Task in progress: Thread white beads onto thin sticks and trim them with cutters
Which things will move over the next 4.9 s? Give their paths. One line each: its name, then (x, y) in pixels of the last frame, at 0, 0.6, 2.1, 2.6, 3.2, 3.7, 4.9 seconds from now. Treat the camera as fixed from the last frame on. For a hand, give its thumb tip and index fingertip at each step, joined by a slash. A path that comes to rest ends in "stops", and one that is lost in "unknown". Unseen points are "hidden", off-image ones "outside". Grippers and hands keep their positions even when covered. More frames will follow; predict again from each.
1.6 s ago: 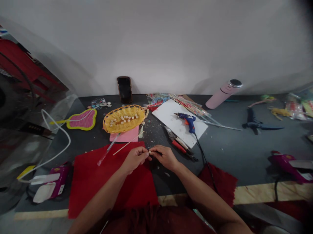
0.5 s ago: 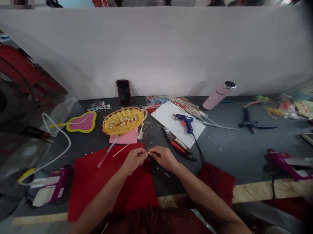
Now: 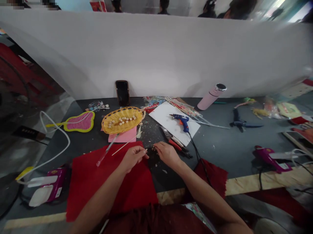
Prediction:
red-handled cutters: (174, 141) (171, 139) (164, 151) (159, 156) stops
thin wooden stick: (146, 150) (145, 151) (143, 143) (145, 144) (144, 146) (146, 146) (147, 148)
left hand: (146, 150)/(146, 154) (146, 151)/(146, 155) (144, 144)/(144, 146) (146, 145)/(146, 148) (147, 147)/(147, 150) (148, 148)/(149, 151) (148, 151)/(147, 152)
right hand: (157, 147)/(153, 146) (176, 148)/(177, 145) (173, 163)/(165, 158) (167, 165)/(161, 163) (165, 165)/(160, 163) (163, 165)/(159, 150) (166, 166)/(158, 152)

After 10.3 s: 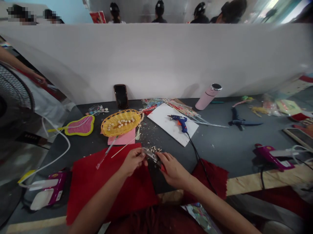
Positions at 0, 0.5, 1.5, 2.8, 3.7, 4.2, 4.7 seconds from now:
red-handled cutters: (156, 160) (156, 160) (156, 160) (165, 155) (171, 140) (177, 143) (177, 143)
thin wooden stick: (144, 152) (144, 151) (144, 152) (143, 148) (147, 148) (146, 144) (146, 143)
left hand: (148, 153)/(146, 157) (147, 152)/(147, 156) (147, 154)/(147, 157) (145, 147)/(143, 153) (148, 151)/(148, 153) (147, 145)/(146, 143) unknown
right hand: (163, 169)/(155, 154) (162, 169)/(155, 157) (163, 170)/(155, 155) (166, 165)/(161, 150) (169, 146)/(168, 138) (155, 146)/(154, 147) (159, 143)/(157, 144)

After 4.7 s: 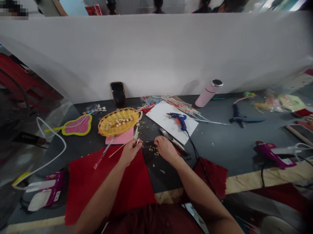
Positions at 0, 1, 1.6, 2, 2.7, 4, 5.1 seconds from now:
thin wooden stick: (143, 143) (143, 141) (147, 144) (147, 145) stops
right hand: (157, 142)/(155, 143) (158, 139)/(156, 139) (152, 144)/(150, 142) (151, 146)/(149, 145) (152, 146)/(148, 145) (152, 147)/(151, 150) (150, 147)/(148, 148)

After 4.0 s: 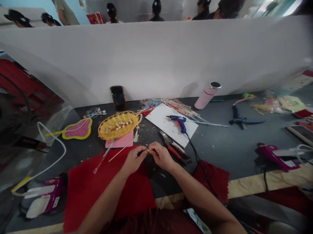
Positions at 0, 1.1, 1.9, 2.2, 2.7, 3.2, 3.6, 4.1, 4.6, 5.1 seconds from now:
thin wooden stick: (148, 150) (147, 150) (149, 149) (146, 144) (151, 146) (150, 146) (150, 145) (150, 145) (142, 142) (143, 143)
left hand: (147, 151)/(148, 154) (147, 151)/(148, 155) (148, 151)/(149, 149) (141, 145)/(140, 136) (150, 148)/(148, 147) (149, 148)/(147, 149) (148, 147)/(146, 150) (148, 146)/(146, 149) (142, 143)/(142, 148) (143, 143)/(141, 149)
right hand: (152, 151)/(150, 154) (150, 151)/(148, 151) (152, 147)/(152, 150) (157, 141)/(157, 146) (154, 144)/(155, 148) (154, 144)/(154, 149) (154, 145)/(153, 149) (155, 144)/(153, 148) (155, 145)/(152, 146) (155, 145)/(151, 145)

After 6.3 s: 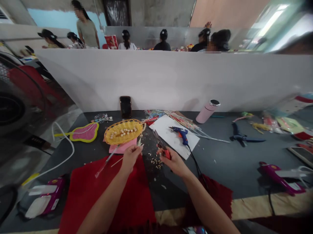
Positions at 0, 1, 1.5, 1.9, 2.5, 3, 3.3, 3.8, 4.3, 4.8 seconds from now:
thin wooden stick: (141, 146) (142, 144) (143, 146) (144, 148) stops
left hand: (142, 146)/(141, 153) (145, 144)/(145, 147) (146, 146)/(146, 148) (146, 148)/(147, 151) (148, 150)/(145, 155) (146, 150)/(147, 150) (146, 152)/(146, 155) (147, 151)/(145, 154) (149, 153)/(145, 156) (147, 151)/(147, 153)

